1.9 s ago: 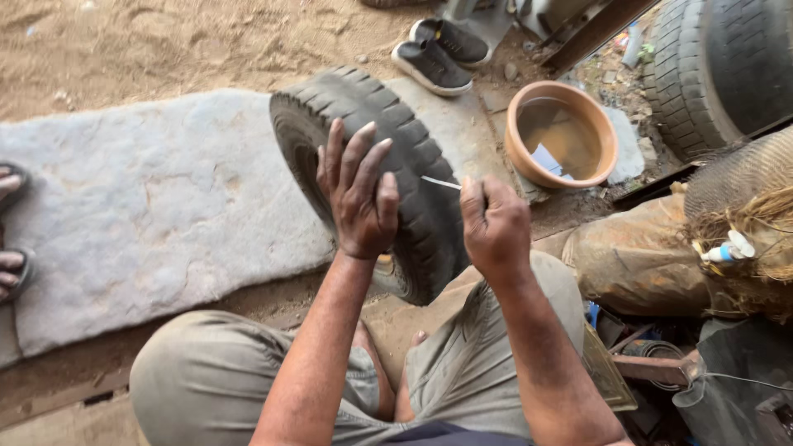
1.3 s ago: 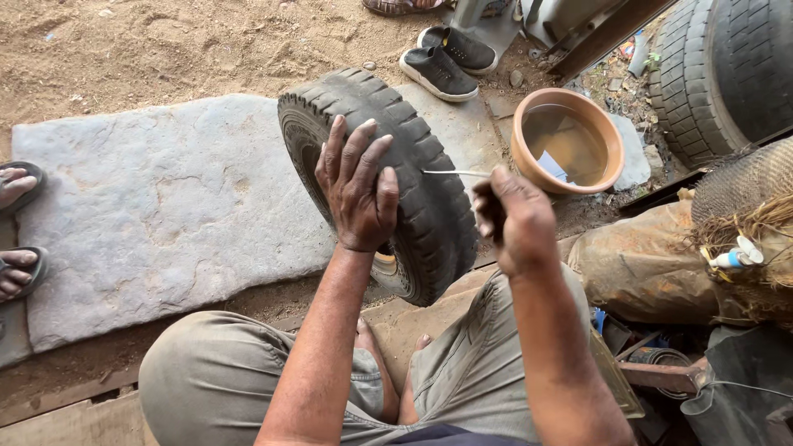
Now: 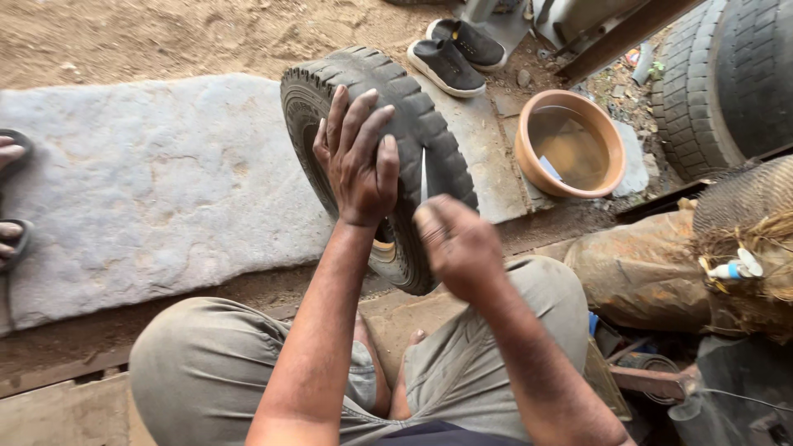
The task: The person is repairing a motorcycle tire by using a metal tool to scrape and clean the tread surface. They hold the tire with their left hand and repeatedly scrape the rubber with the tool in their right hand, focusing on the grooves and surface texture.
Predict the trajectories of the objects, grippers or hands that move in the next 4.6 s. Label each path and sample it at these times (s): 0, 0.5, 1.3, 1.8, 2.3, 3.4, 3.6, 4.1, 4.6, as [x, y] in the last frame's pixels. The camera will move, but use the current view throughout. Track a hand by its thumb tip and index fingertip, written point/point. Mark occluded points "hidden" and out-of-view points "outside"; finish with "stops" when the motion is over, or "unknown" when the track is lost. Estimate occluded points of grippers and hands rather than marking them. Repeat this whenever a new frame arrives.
small worn black tire on rim: [377, 171] [384, 140] [370, 153] [390, 153] [403, 162] [403, 166] [403, 182] stops
thin metal pick tool: [424, 188] [428, 128] [433, 126] [471, 119] [470, 114] [455, 113] [449, 132] [438, 139] [437, 137]
left hand: [387, 140]/[390, 112] [398, 98]/[391, 72] [365, 113]/[361, 87] [402, 125]/[397, 98] [406, 145]/[403, 115] [400, 149]/[404, 127] [386, 160]/[400, 138] [381, 163]/[400, 140] [375, 161]/[393, 140]
right hand: [422, 211]/[420, 205] [421, 145]/[422, 140] [446, 142]/[436, 148] [499, 113]/[487, 131] [493, 99]/[479, 117] [475, 68]/[461, 99] [470, 98]/[460, 130] [454, 107]/[452, 141] [454, 111]/[455, 150]

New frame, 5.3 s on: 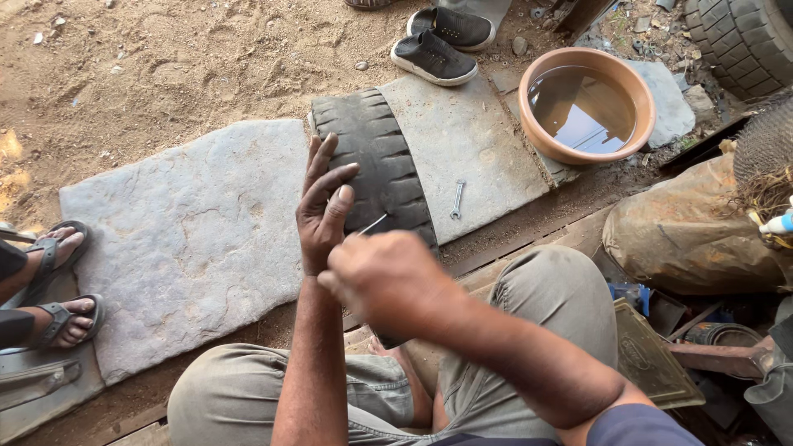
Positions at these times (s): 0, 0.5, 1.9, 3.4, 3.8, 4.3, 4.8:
thin metal pick tool: [362, 232] [403, 162] [407, 169] [412, 192] [418, 194] [406, 195] [407, 200]
right hand: [326, 278]/[349, 275] [413, 130]/[423, 156] [422, 140]/[435, 168] [446, 161]/[441, 213] [453, 169]/[449, 215] [442, 162]/[430, 205] [444, 166]/[418, 188]

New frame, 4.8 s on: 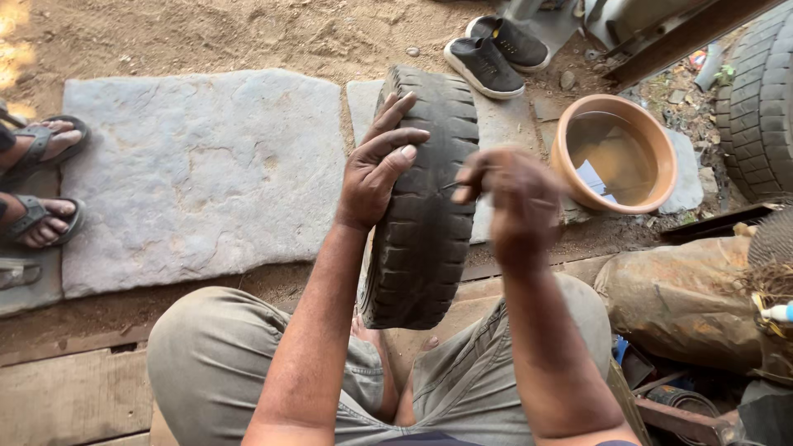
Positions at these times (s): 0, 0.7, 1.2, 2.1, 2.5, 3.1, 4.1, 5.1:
small worn black tire on rim: [419, 196] [415, 180] [411, 166] [411, 168] [407, 184] [411, 195] [410, 183] [406, 166]
thin metal pick tool: [476, 181] [501, 155] [491, 145] [477, 224] hidden hidden [515, 156] [487, 151]
left hand: [409, 153]/[426, 139] [399, 108]/[411, 96] [364, 101]/[357, 97] [366, 175]/[391, 177] [358, 161]/[383, 168] [389, 167]/[387, 148] [376, 127]/[393, 122] [395, 157]/[364, 140]
right hand: [528, 157]/[487, 174] [551, 140]/[517, 177] [521, 154]/[491, 168] [466, 169]/[429, 195] [470, 154]/[427, 178] [465, 139]/[439, 147] [525, 136]/[534, 109] [494, 149]/[491, 142]

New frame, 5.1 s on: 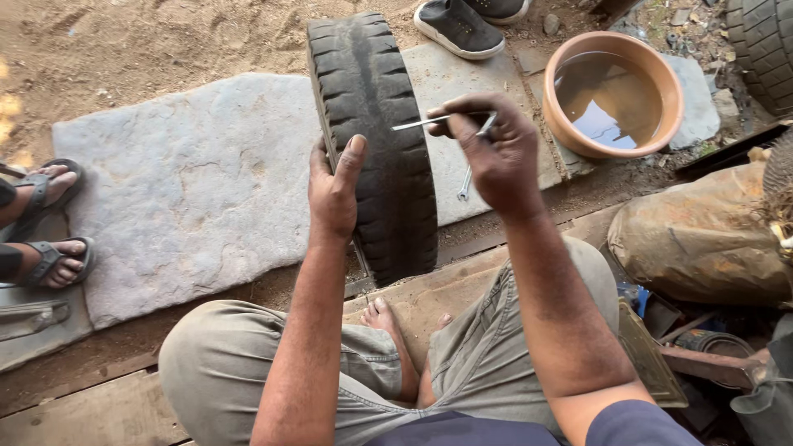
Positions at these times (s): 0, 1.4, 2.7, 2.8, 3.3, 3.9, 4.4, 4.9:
small worn black tire on rim: [377, 149] [374, 127] [409, 166] [412, 177] [457, 229] [407, 261] [406, 228] [394, 187]
thin metal pick tool: [446, 119] [414, 145] [488, 172] [491, 181] hidden hidden [502, 202] hidden
left hand: [358, 142]/[333, 130] [357, 89]/[329, 97] [401, 139]/[359, 134] [410, 156]/[364, 146] [468, 235]/[397, 211] [406, 234]/[367, 240] [412, 228]/[381, 218] [350, 186]/[358, 166]
right hand: [454, 116]/[448, 109] [417, 144]/[413, 135] [473, 159]/[472, 149] [479, 171]/[477, 158] [558, 229]/[557, 204] [533, 209]/[522, 208] [495, 225]/[484, 215] [469, 214]/[441, 221]

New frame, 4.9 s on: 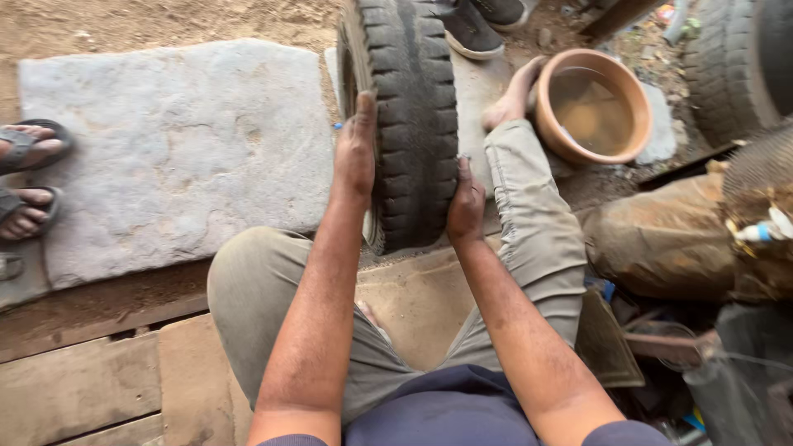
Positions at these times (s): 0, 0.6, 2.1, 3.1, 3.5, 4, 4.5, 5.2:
small worn black tire on rim: [401, 121] [401, 86] [406, 132] [397, 136] [399, 137] [397, 135] [394, 136] [395, 125]
thin metal pick tool: hidden hidden hidden [452, 181] [450, 175] [452, 171] [431, 187] [426, 146]
left hand: [362, 102]/[370, 100] [335, 80]/[382, 87] [345, 63]/[396, 59] [328, 70]/[385, 68] [327, 77]/[388, 77] [338, 83]/[398, 90] [332, 80]/[394, 81] [349, 94]/[393, 113]
right hand: [467, 159]/[440, 166] [462, 110]/[426, 104] [471, 89]/[434, 102] [459, 195]/[459, 174] [458, 192]/[459, 174] [457, 185]/[456, 169] [440, 202]/[435, 186] [434, 163]/[431, 144]

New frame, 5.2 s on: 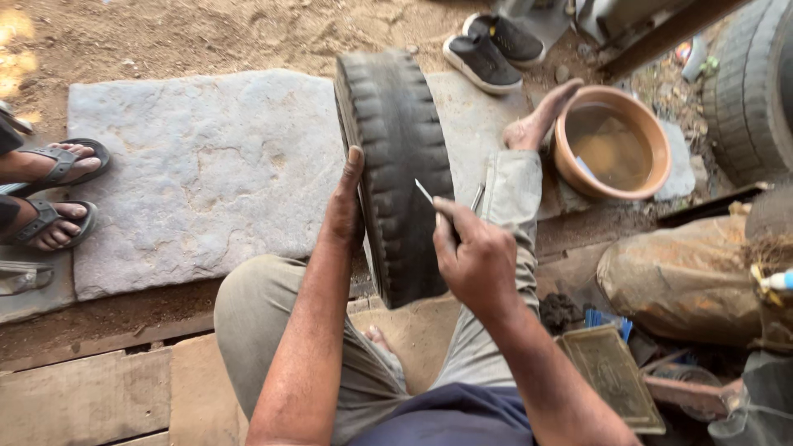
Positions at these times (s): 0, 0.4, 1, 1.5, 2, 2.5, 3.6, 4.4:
small worn black tire on rim: [395, 177] [406, 206] [414, 223] [413, 224] [409, 223] [405, 223] [391, 183] [386, 155]
thin metal pick tool: [434, 202] [458, 220] [450, 178] [446, 176] [440, 170] [429, 172] hidden hidden
left hand: [354, 151]/[391, 165] [355, 154]/[396, 154] [367, 156]/[402, 162] [367, 155]/[409, 162] [364, 153]/[408, 157] [362, 150]/[407, 153] [343, 148]/[380, 151] [339, 155]/[375, 154]
right hand: [441, 219]/[438, 200] [470, 231]/[462, 218] [455, 184]/[450, 171] [446, 183]/[444, 172] [437, 174]/[440, 172] [431, 185]/[430, 176] [461, 198]/[456, 180] [446, 183]/[420, 181]

